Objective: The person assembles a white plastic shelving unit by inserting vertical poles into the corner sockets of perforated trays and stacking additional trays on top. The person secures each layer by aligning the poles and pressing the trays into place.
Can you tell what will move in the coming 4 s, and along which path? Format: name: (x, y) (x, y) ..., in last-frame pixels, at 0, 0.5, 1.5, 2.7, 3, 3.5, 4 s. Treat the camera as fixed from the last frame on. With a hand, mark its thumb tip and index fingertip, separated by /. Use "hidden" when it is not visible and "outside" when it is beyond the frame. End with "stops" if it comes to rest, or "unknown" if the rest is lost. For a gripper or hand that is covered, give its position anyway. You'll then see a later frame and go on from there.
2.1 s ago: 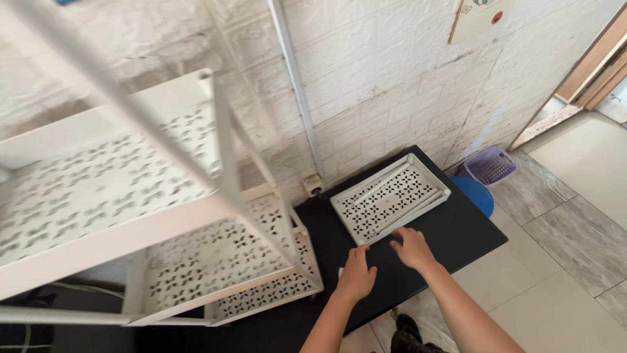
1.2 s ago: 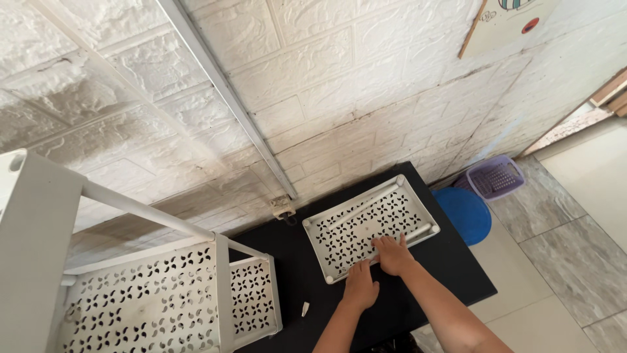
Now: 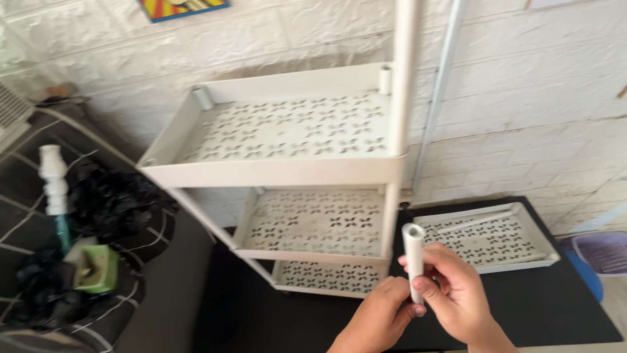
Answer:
white plastic shelving unit: (304, 201) (304, 201) (304, 201) (332, 197) (323, 196) (325, 191) (313, 186)
white plastic pole: (415, 267) (321, 262) (190, 157) (108, 72) (124, 67) (83, 46) (37, 55)
left hand: (425, 310)/(421, 295) (327, 313)/(316, 283) (145, 227)/(126, 191) (170, 191)/(152, 158) (168, 192)/(154, 141) (174, 191)/(154, 143) (176, 191)/(160, 145)
right hand: (413, 278)/(405, 263) (317, 302)/(318, 290) (142, 174)/(158, 161) (118, 129)/(129, 132) (145, 155)/(148, 146) (122, 157)/(123, 153) (72, 125)/(90, 122)

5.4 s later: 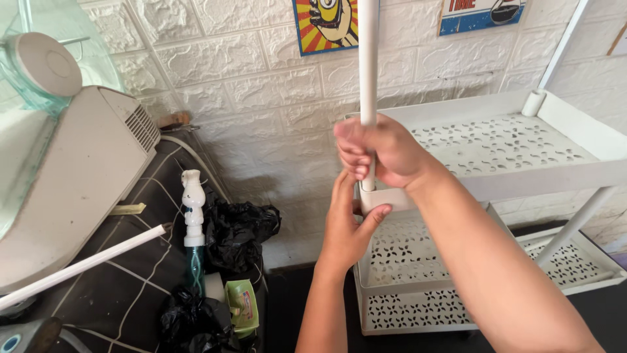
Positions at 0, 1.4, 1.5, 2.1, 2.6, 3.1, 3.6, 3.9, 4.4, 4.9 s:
white plastic shelving unit: (465, 201) (473, 208) (473, 208) (473, 208) (469, 223) (476, 233) (503, 249) (526, 264) (540, 244) (496, 240)
white plastic pole: (368, 83) (424, 94) stops
left hand: (389, 204)/(366, 167) (443, 264)/(451, 258) (475, 263)/(482, 254) (579, 244)/(564, 218) (583, 217)/(577, 199) (562, 245)/(563, 216) (555, 285)/(547, 249) (513, 309)/(493, 269) (448, 280)/(422, 252) (566, 262)/(559, 240)
right hand: (333, 123)/(358, 148) (585, 220)/(578, 223) (609, 219)/(601, 221) (546, 233)/(537, 226) (547, 242)/(544, 229) (564, 193)/(592, 158) (575, 220)/(608, 194) (556, 253)/(590, 231) (540, 290)/(561, 241) (579, 233)/(587, 219)

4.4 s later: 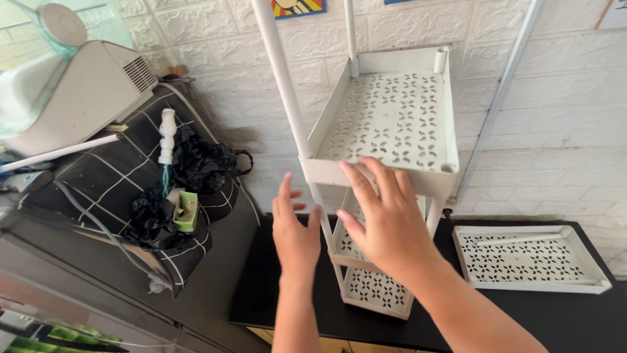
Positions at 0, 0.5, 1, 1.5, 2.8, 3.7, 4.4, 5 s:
white plastic shelving unit: (377, 186) (378, 192) (366, 190) (382, 195) (382, 186) (392, 185) stops
white plastic pole: (549, 282) (549, 282) (549, 282) (549, 282) (549, 282) (549, 282) (549, 282) (570, 291)
left hand: (318, 211)/(291, 180) (436, 222)/(422, 197) (423, 206)/(386, 180) (354, 223)/(320, 185) (366, 244)/(375, 228) (454, 296)/(460, 277) (525, 321)/(509, 290) (520, 303)/(499, 276)
right hand: (347, 213)/(349, 168) (434, 191)/(447, 180) (434, 204)/(427, 192) (414, 214)/(417, 207) (401, 234)/(418, 226) (449, 307)/(451, 291) (535, 298)/(534, 287) (523, 302)/(527, 288)

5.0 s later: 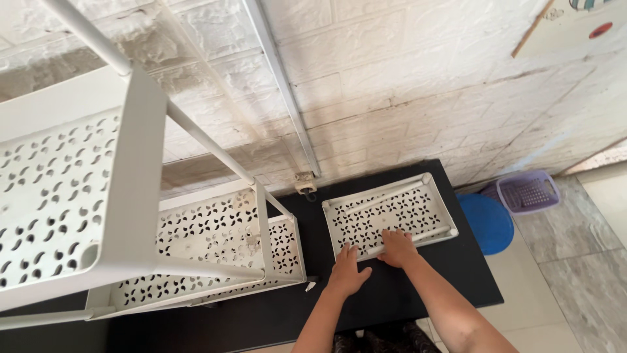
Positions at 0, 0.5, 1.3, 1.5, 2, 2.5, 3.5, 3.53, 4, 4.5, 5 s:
white plastic shelving unit: (167, 235) (167, 235) (167, 235) (167, 235) (127, 251) (125, 246) (122, 249) (122, 248) (119, 243) (125, 244) (161, 238)
white plastic pole: (416, 237) (398, 240) (285, 284) (318, 311) (254, 227) outside outside outside outside outside (25, 203)
left hand: (370, 270)/(354, 244) (383, 274)/(376, 246) outside/(245, 342) outside/(177, 344) (113, 269)/(48, 242) (146, 246)/(107, 224) (143, 248)/(111, 230) (143, 248)/(110, 230) (146, 237)/(114, 221) (151, 236)/(114, 219) (184, 276)/(171, 274)
right hand: (381, 257)/(386, 240) (375, 228)/(378, 222) (241, 349)/(241, 332) (234, 342)/(236, 320) (173, 255)/(170, 227) (122, 180)/(134, 171) outside/(86, 172) outside/(93, 172) outside/(75, 168) (16, 91)/(83, 159) (238, 193)/(253, 176)

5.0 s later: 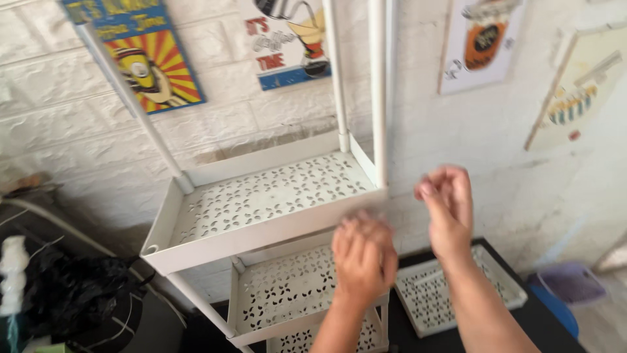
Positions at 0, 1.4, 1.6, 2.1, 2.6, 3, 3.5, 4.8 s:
white plastic shelving unit: (284, 265) (284, 265) (284, 265) (284, 265) (284, 265) (284, 265) (284, 265) (313, 251)
white plastic pole: (423, 275) (446, 284) (461, 299) (448, 279) (456, 301) (408, 309) (322, 262) (86, 168)
left hand: (387, 242)/(389, 232) (461, 336)/(456, 326) (457, 336)/(452, 327) (460, 336)/(449, 315) outside/(451, 343) outside outside/(263, 352) (189, 285)/(170, 258)
right hand: (423, 188)/(429, 179) (457, 298)/(447, 281) (457, 299)/(451, 285) (456, 286)/(456, 276) (447, 317)/(451, 306) outside/(391, 350) (300, 341)/(296, 334) (113, 229)/(135, 226)

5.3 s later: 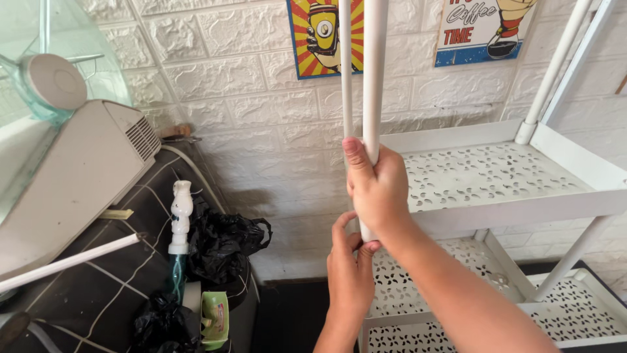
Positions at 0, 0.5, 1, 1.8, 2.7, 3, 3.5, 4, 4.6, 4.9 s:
white plastic shelving unit: (460, 230) (457, 232) (470, 232) (472, 239) (448, 250) (451, 251) (477, 270) outside outside outside
white plastic pole: (372, 108) (362, 108) (370, 104) (364, 123) stops
left hand: (371, 240)/(353, 214) (371, 238)/(350, 213) (370, 239)/(355, 216) (374, 248)/(355, 228) (457, 223)/(471, 196) (461, 225)/(477, 205) (523, 264)/(550, 245) outside unknown
right hand: (350, 144)/(356, 177) (336, 154)/(351, 190) (335, 157)/(361, 183) (403, 216)/(424, 189) (505, 227)/(521, 194) (506, 227)/(528, 199) (570, 261)/(614, 235) outside unknown

